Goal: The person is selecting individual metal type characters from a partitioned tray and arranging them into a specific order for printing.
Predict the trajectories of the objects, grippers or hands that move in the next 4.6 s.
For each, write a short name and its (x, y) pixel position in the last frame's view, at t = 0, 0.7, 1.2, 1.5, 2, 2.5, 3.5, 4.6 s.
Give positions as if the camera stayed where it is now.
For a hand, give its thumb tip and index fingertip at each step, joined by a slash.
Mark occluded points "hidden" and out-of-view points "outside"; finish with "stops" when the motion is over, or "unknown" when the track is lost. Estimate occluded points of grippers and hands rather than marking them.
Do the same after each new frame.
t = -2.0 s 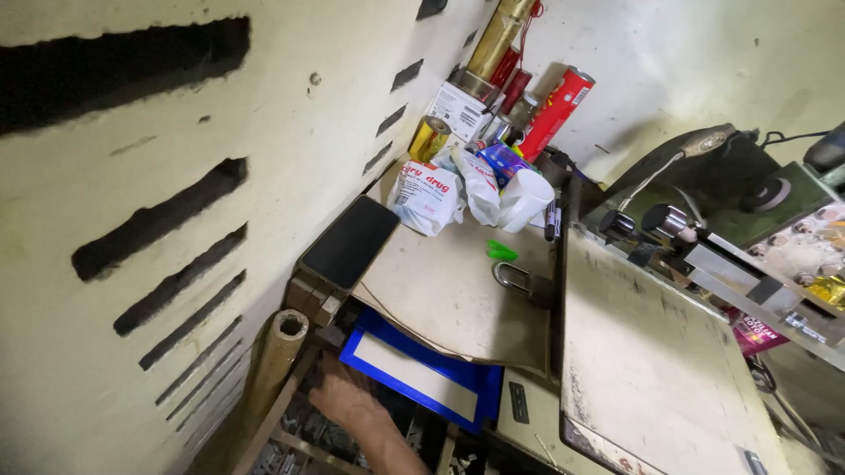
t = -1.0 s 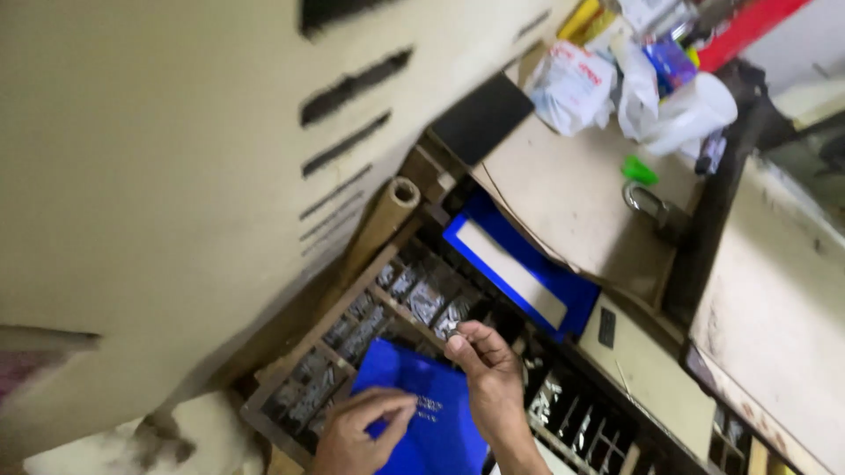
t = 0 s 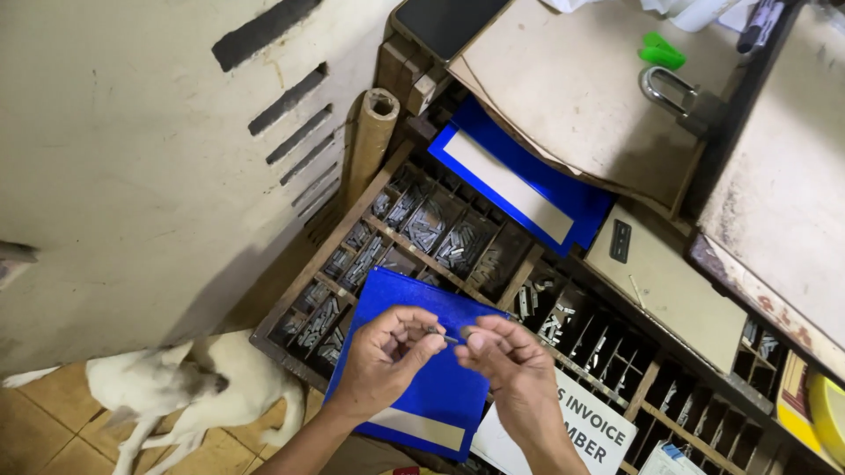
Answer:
row of small metal type pieces: (434, 331) (448, 351) (441, 339) hidden hidden hidden hidden (473, 378)
small metal type piece: (453, 340) (449, 341) (446, 341) (445, 341) (445, 346) hidden hidden (488, 372)
left hand: (438, 338)/(437, 325) (443, 357)/(449, 338) (433, 346)/(439, 335) (378, 332)/(385, 320) (413, 358)/(418, 342) (423, 353)/(444, 339) (389, 358)/(401, 343) (470, 382)/(477, 361)
right hand: (472, 342)/(475, 323) (470, 351)/(457, 344) (468, 359)/(460, 346) (470, 362)/(466, 348) (451, 357)/(446, 352) (444, 357)/(446, 321) (470, 362)/(466, 351) (498, 383)/(506, 357)

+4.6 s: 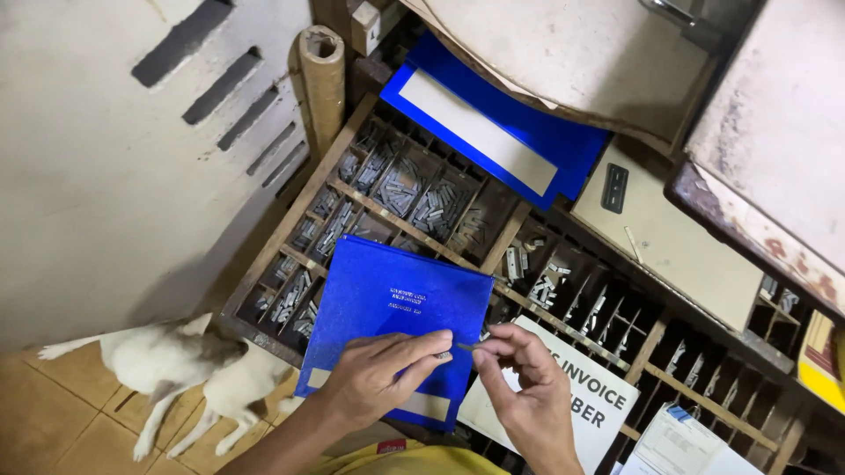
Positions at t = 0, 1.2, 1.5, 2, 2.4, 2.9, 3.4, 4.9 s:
row of small metal type pieces: (444, 355) (449, 372) (457, 378) (473, 388) (478, 391) (472, 371) (466, 390) (482, 393)
left hand: (442, 359)/(445, 337) (444, 375)/(452, 350) (451, 397)/(467, 380) (465, 409)/(471, 407) (473, 403)/(475, 415) (471, 384)/(476, 336) (473, 378)/(480, 359) (485, 410)/(483, 361)
right hand: (475, 358)/(485, 330) (454, 389)/(464, 354) (459, 396)/(490, 373) (473, 404)/(511, 399) (477, 401)/(521, 388) (486, 394)/(487, 374) (458, 409)/(470, 352) (471, 416)/(479, 373)

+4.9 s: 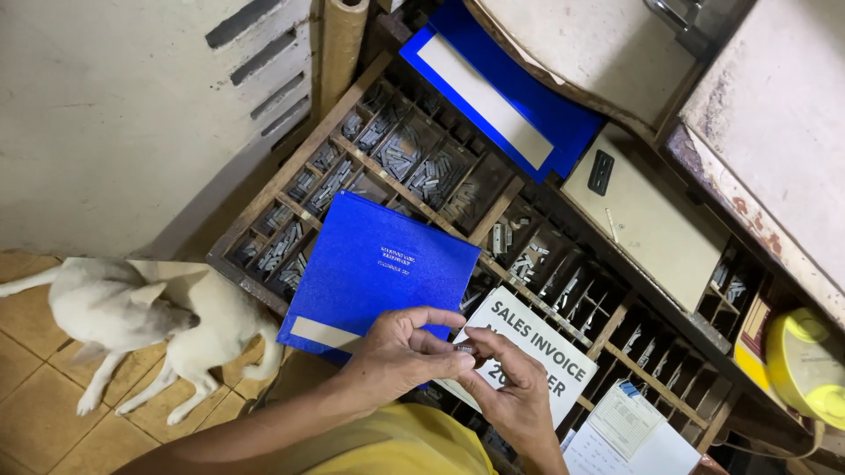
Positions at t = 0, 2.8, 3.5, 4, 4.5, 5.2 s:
row of small metal type pieces: (466, 348) hidden hidden hidden (388, 230) (411, 271)
right hand: (454, 369)/(465, 331) (394, 99)/(393, 76) (460, 83)/(442, 75) (429, 147)/(427, 156) (434, 231)/(425, 229) (430, 264)/(417, 261)

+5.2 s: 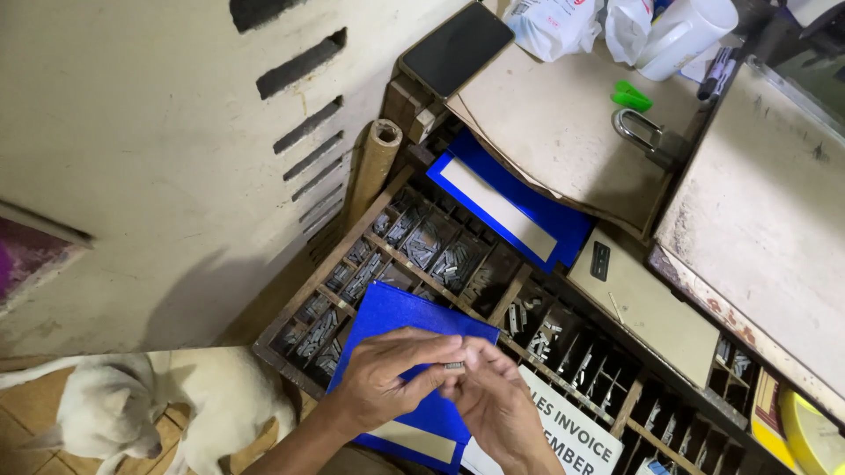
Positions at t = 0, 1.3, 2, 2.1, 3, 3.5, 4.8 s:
row of small metal type pieces: (454, 365) hidden hidden hidden (471, 392) hidden (707, 239)
left hand: (455, 364)/(456, 344) (466, 358)/(466, 340) (475, 388)/(472, 354) (476, 391)/(473, 354) (479, 403)/(479, 367) (481, 407)/(482, 370) (715, 261)/(733, 207)
right hand: (465, 354)/(453, 351) (450, 388)/(460, 345) (459, 399)/(457, 368) (460, 402)/(460, 371) (462, 412)/(477, 370) (464, 417)/(463, 387) (755, 294)/(735, 284)

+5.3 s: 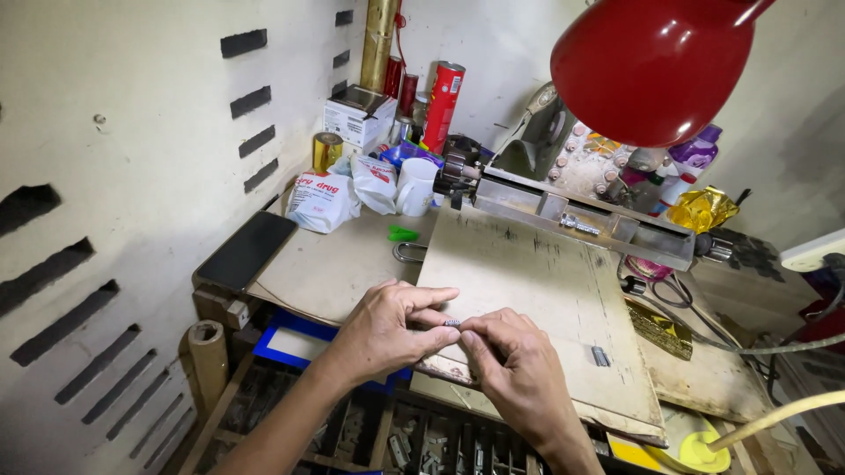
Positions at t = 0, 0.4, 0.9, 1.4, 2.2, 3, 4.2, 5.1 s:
row of small metal type pieces: (452, 323) (450, 324) (450, 322) (448, 319) (450, 322) hidden hidden (475, 474)
left hand: (456, 336)/(459, 317) (457, 335)/(457, 286) (451, 333)/(459, 319) (457, 334)/(454, 294) (459, 333)/(461, 319) (462, 339)/(466, 320) (462, 471)/(474, 443) outside/(462, 471)
right hand: (462, 341)/(457, 337) (457, 343)/(452, 337) (459, 346)/(453, 346) (464, 346)/(449, 339) (462, 346)/(449, 340) (461, 348)/(462, 348) outside/(490, 474) outside

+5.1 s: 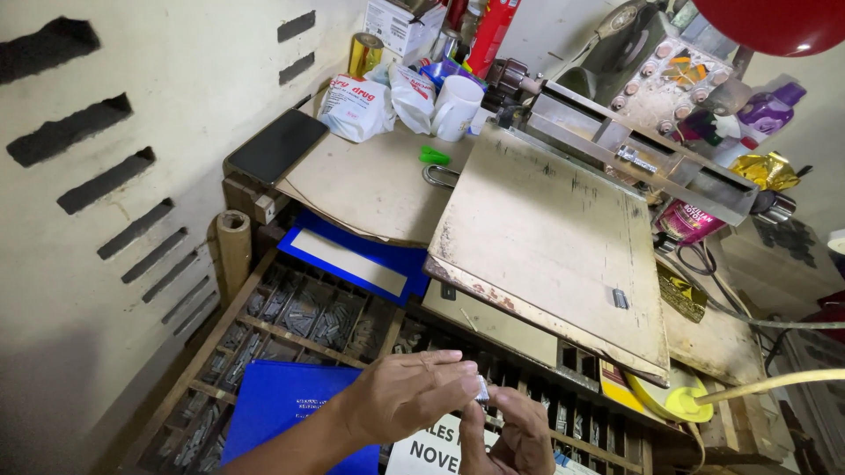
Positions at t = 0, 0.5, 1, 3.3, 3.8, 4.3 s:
row of small metal type pieces: (482, 389) (469, 396) (458, 402) hidden hidden hidden
left hand: (461, 405)/(473, 384) (467, 404)/(481, 374) (458, 408)/(460, 362) unknown
right hand: (471, 402)/(497, 394) (466, 401)/(490, 388) (465, 417)/(466, 395) (290, 278)/(298, 279) (348, 295)/(337, 275) (303, 296)/(301, 305)

